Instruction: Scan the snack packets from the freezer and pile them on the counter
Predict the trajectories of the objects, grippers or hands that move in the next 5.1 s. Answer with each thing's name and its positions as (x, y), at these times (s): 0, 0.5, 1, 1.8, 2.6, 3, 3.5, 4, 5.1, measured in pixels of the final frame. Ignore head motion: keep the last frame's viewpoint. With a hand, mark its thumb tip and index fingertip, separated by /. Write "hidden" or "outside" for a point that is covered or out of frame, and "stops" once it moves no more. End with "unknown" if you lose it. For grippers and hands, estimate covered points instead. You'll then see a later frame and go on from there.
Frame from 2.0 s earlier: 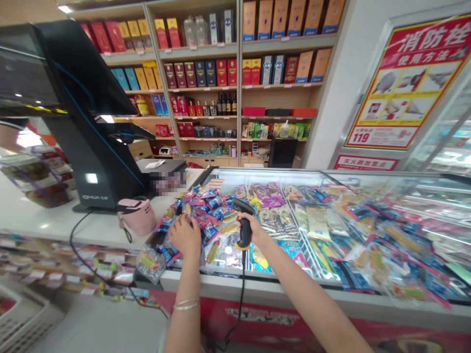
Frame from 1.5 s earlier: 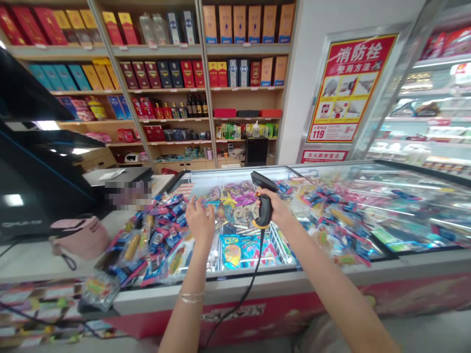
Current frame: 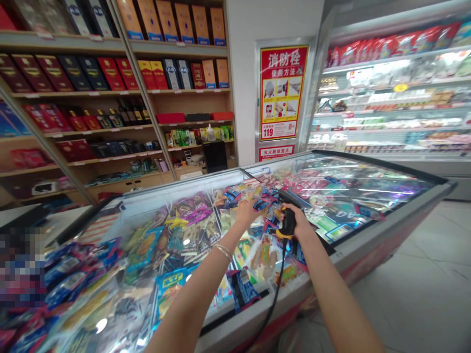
black and yellow barcode scanner: (288, 215) (284, 207) (246, 204) hidden (177, 253) (179, 252) (173, 244) (116, 267) (126, 276)
blue and pink snack packet: (260, 204) (245, 201) (180, 208) (147, 226) (146, 228) (145, 229) (118, 225) outside outside
left hand: (261, 211)/(258, 200) (241, 198)/(246, 199) (176, 208)/(183, 210) (150, 235)/(140, 220) (143, 242)/(135, 216) (143, 243)/(133, 216) (114, 241)/(107, 217) outside outside
right hand: (282, 204)/(285, 206) (277, 196)/(278, 198) (236, 192)/(238, 194) unknown

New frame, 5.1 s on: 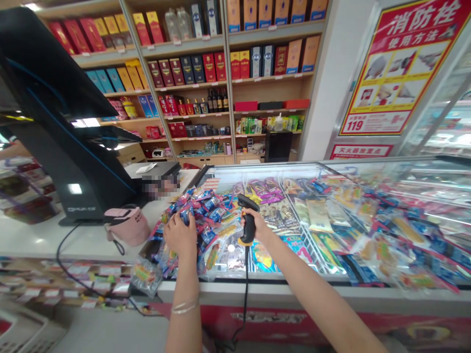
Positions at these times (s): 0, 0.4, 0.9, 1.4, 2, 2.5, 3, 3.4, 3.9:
black and yellow barcode scanner: (249, 220) (249, 220) (249, 218) (353, 194) (425, 219) (406, 220) (413, 205) (351, 199) (301, 215)
clear packet with yellow snack: hidden hidden hidden hidden (353, 193) (342, 192) (316, 187) (275, 190) (258, 195)
left hand: (189, 214)/(178, 212) (188, 214)/(178, 211) (189, 214)/(178, 209) (265, 188)/(257, 178) (343, 194)/(341, 186) (337, 197)/(333, 189) (314, 188)/(313, 185) (274, 198)/(277, 189) (259, 199)/(261, 193)
right hand: (242, 210)/(244, 213) (242, 211)/(244, 213) (243, 208)/(246, 211) (343, 182)/(345, 184) (412, 205)/(418, 206) (396, 207)/(400, 211) (398, 191)/(402, 196) (341, 185)/(342, 187) (292, 203)/(292, 206)

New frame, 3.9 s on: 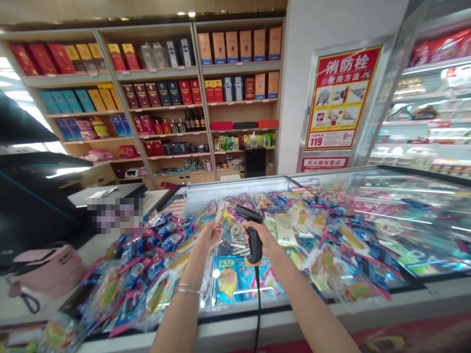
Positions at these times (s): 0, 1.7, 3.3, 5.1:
black and yellow barcode scanner: (253, 235) (207, 240) (202, 251) (358, 235)
clear packet with yellow snack: (219, 216) (128, 232) (106, 260) hidden
left hand: (220, 220)/(222, 214) (114, 246)/(123, 233) (127, 255)/(123, 248) (302, 228)/(293, 214)
right hand: (244, 224)/(245, 226) (199, 230)/(202, 231) (194, 235)/(196, 242) (353, 223)/(353, 225)

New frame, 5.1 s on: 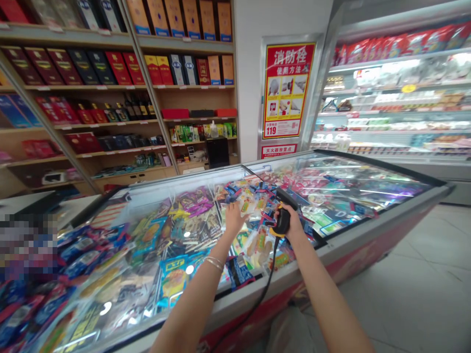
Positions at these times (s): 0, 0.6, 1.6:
black and yellow barcode scanner: (283, 214) (282, 215) (191, 227)
clear packet with yellow snack: (245, 207) (242, 204) (155, 210)
left hand: (247, 214)/(240, 203) (244, 211)/(241, 200) (151, 217)/(154, 213)
right hand: (280, 204)/(280, 206) (278, 205)/(279, 205) (182, 216)/(185, 218)

